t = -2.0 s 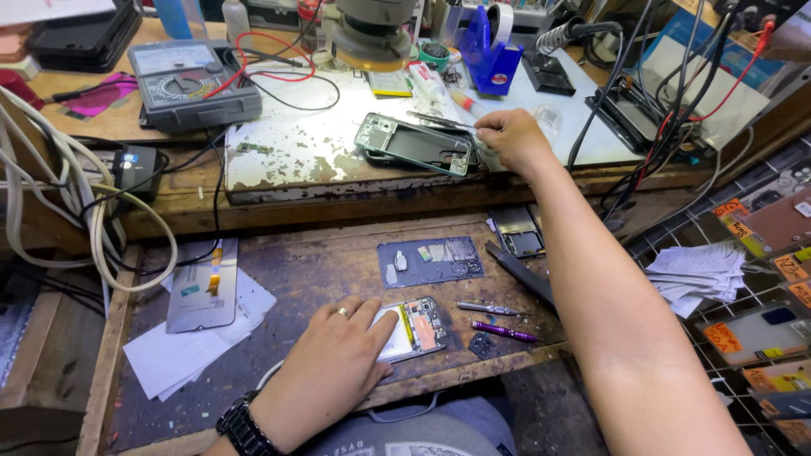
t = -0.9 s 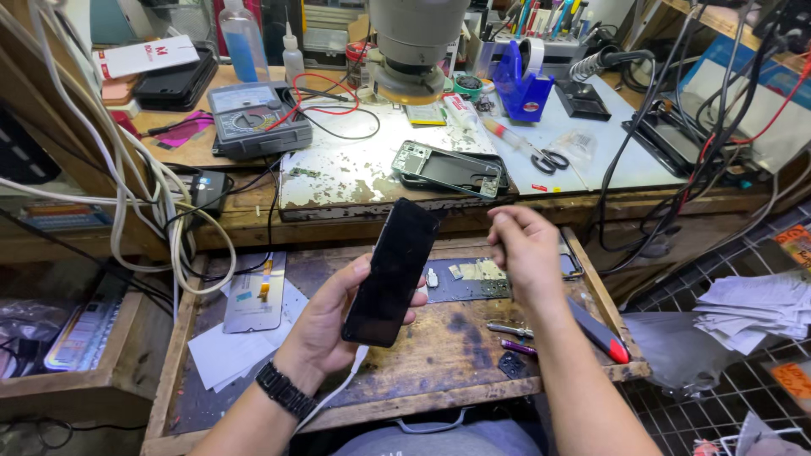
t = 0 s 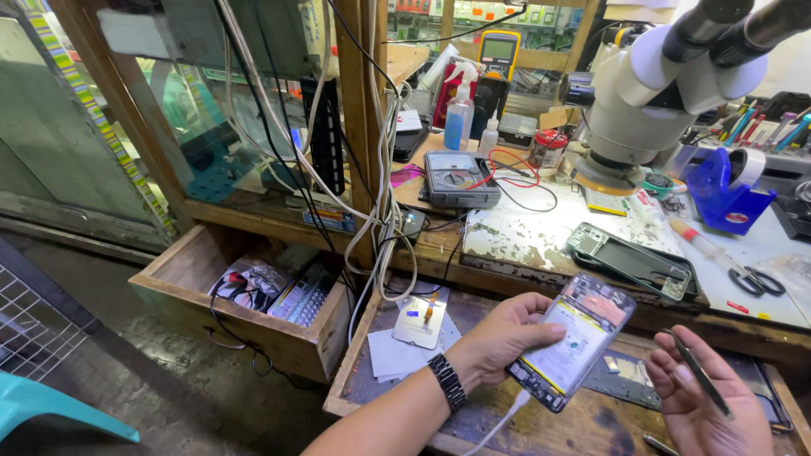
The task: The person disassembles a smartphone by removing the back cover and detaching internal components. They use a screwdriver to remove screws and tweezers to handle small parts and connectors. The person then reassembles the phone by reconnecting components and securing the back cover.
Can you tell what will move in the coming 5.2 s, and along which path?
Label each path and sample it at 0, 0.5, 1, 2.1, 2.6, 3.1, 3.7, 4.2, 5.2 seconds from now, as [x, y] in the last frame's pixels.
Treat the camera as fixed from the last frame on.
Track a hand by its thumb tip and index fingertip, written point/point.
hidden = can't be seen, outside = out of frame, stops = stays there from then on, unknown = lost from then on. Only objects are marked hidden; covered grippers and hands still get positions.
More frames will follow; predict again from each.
opened smartphone: [572, 342] [562, 344] [565, 343] [578, 362] [577, 364] [575, 364] [572, 367] [562, 370] [560, 370]
black tweezers: [698, 372] [714, 376] [667, 398] [624, 400] [621, 401] [619, 399] [624, 400] [632, 390] hidden
white charging cable: [503, 422] [523, 441] [529, 440] outside outside outside outside stops
left hand: [558, 330]/[560, 316] [544, 310]/[581, 316] [544, 310]/[580, 313] [564, 342]/[581, 326] [566, 344]/[583, 328] [564, 344]/[581, 331] [567, 352]/[574, 338] [585, 370]/[546, 351] [589, 366]/[536, 306]
right hand: [683, 365]/[677, 331] [656, 374]/[661, 372] [629, 371]/[627, 357] [589, 366]/[598, 362] [588, 367]/[596, 364] [589, 366]/[595, 365] [592, 366]/[592, 365] [610, 362]/[606, 369] [606, 357]/[597, 357]

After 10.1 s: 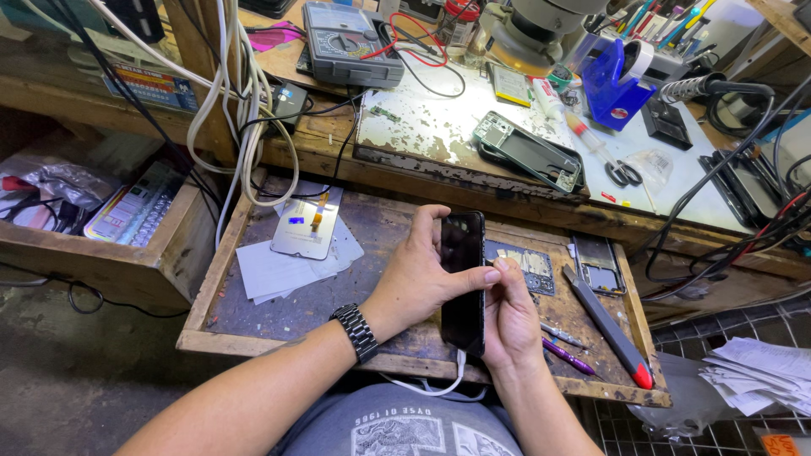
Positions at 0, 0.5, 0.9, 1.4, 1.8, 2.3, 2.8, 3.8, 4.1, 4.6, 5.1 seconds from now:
black tweezers: hidden hidden hidden hidden hidden [503, 270] [604, 221] [496, 216] [509, 228] [539, 297] [535, 310]
green phone frame: [526, 152] [526, 152] [526, 152] [526, 152] [526, 152] [526, 152] [526, 152] [511, 155] [522, 169] [542, 220] [538, 228]
white charging cable: [456, 380] [457, 381] [456, 381] [456, 381] [456, 381] [452, 380] [451, 380] [443, 378] stops
left hand: [494, 276]/[446, 215] [494, 276]/[447, 214] [494, 275]/[448, 214] [493, 275]/[446, 214] [494, 275]/[447, 213] [487, 267]/[450, 209] [487, 265]/[447, 210] [478, 265]/[447, 213] [479, 263]/[449, 212] [473, 261]/[445, 209] [473, 265]/[467, 205]
right hand: [505, 263]/[499, 265] [504, 263]/[502, 267] [504, 263]/[502, 266] [505, 263]/[502, 266] [505, 263]/[501, 266] [518, 263]/[511, 264] [577, 199]/[571, 181] [518, 214]/[513, 207] [530, 228]/[528, 221] [550, 281]/[553, 261] [545, 289]/[552, 271]

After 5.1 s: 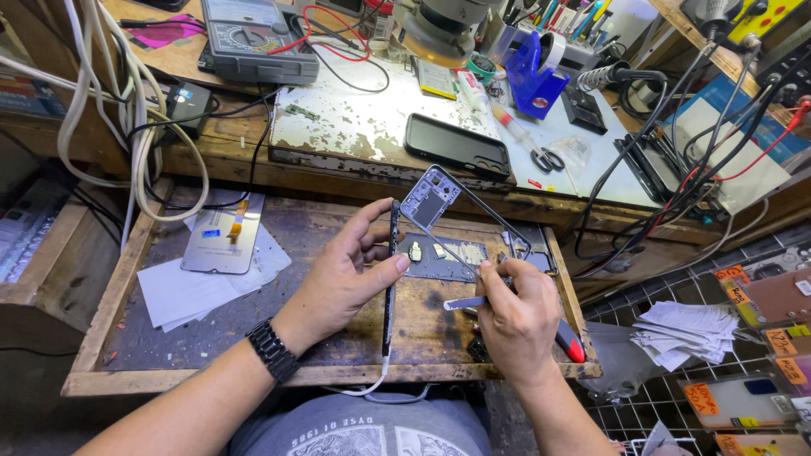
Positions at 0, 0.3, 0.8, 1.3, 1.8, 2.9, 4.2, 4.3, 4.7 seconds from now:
opened smartphone: [390, 279] [391, 276] [392, 276] [389, 276] [388, 277] [388, 277] [384, 266] stops
black tweezers: [471, 301] [477, 294] [481, 286] [474, 293] [470, 302] hidden hidden hidden [502, 258]
green phone frame: [465, 220] [472, 212] [479, 205] [469, 213] [461, 224] [498, 201] [458, 150] [457, 150] [466, 145]
white charging cable: [380, 380] [380, 379] [380, 378] [378, 374] [377, 377] [371, 379] [346, 374] stops
left hand: [405, 264]/[396, 203] [400, 263]/[400, 202] [399, 261]/[402, 203] [399, 262]/[399, 205] [401, 263]/[394, 203] [402, 263]/[394, 205] [374, 234]/[414, 223] [372, 232]/[415, 223] [361, 221]/[414, 223]
right hand: [480, 280]/[484, 261] [487, 273]/[490, 256] [488, 263]/[495, 247] [481, 272]/[486, 254] [479, 283]/[482, 262] [522, 245]/[525, 237] [473, 189]/[496, 160] [479, 189]/[497, 165] [507, 229]/[474, 223]

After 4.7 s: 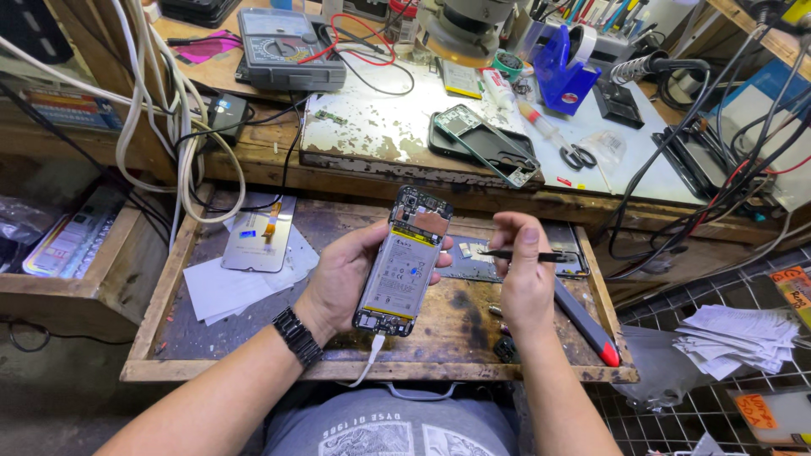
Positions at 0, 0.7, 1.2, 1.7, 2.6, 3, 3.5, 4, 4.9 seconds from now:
opened smartphone: [403, 262] [403, 261] [403, 262] [423, 270] [421, 275] [421, 274] [421, 275] [428, 278] [427, 285]
black tweezers: [526, 256] [533, 291] [494, 288] [447, 267] [432, 280] [435, 282] [437, 281] [448, 280] [464, 273]
white charging cable: [369, 364] [370, 362] [370, 362] [404, 367] [410, 371] [410, 370] [410, 370] [403, 375] [398, 384]
left hand: [385, 220]/[437, 222] [384, 224]/[435, 223] [384, 223]/[435, 220] [412, 251]/[440, 215] [416, 268]/[441, 220] [416, 268]/[438, 220] [421, 267]/[437, 217] [432, 269]/[433, 217] [449, 276]/[430, 232]
right hand: [530, 227]/[497, 222] [521, 265]/[496, 270] [490, 306]/[498, 253] [440, 287]/[447, 248] [428, 303]/[431, 267] [430, 300]/[432, 265] [433, 298]/[437, 262] [442, 296]/[447, 263] [459, 293]/[467, 266]

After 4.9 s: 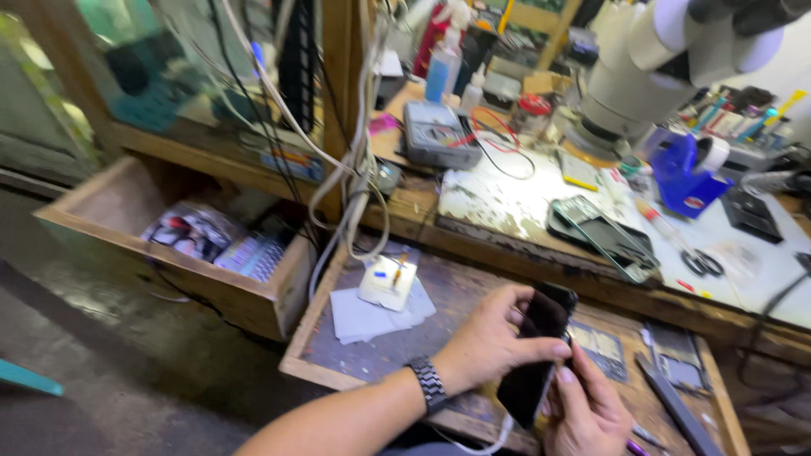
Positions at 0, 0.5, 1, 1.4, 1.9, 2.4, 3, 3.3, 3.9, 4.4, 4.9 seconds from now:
opened smartphone: [537, 355] [536, 360] [541, 356] [541, 359] [539, 357] [538, 356] [537, 358] [546, 357] [572, 346] [587, 349] [600, 345]
black tweezers: [569, 355] [563, 364] [563, 364] [565, 364] [564, 365] [565, 362] [584, 368] [588, 374] [587, 372] [601, 379] hidden
white charging cable: [497, 443] [499, 446] [507, 443] [509, 445] [506, 444] [506, 443] [500, 441] [505, 438] [502, 423] [528, 398] [519, 393]
left hand: [562, 351]/[545, 306] [563, 354]/[551, 309] [562, 353]/[554, 308] [563, 352]/[555, 309] [561, 351]/[554, 309] [560, 350]/[554, 310] [559, 350]/[555, 309] [578, 354]/[558, 306] [579, 364]/[553, 293] [538, 402]/[524, 395] [531, 395]/[532, 391]
right hand: [561, 374]/[573, 349] [555, 379]/[566, 352] [556, 380]/[566, 349] [556, 381]/[567, 351] [556, 380]/[566, 349] [556, 379]/[566, 349] [582, 371]/[586, 344] [573, 377]/[567, 348] [569, 384]/[569, 343] [596, 379]/[574, 335] [623, 370]/[581, 334]

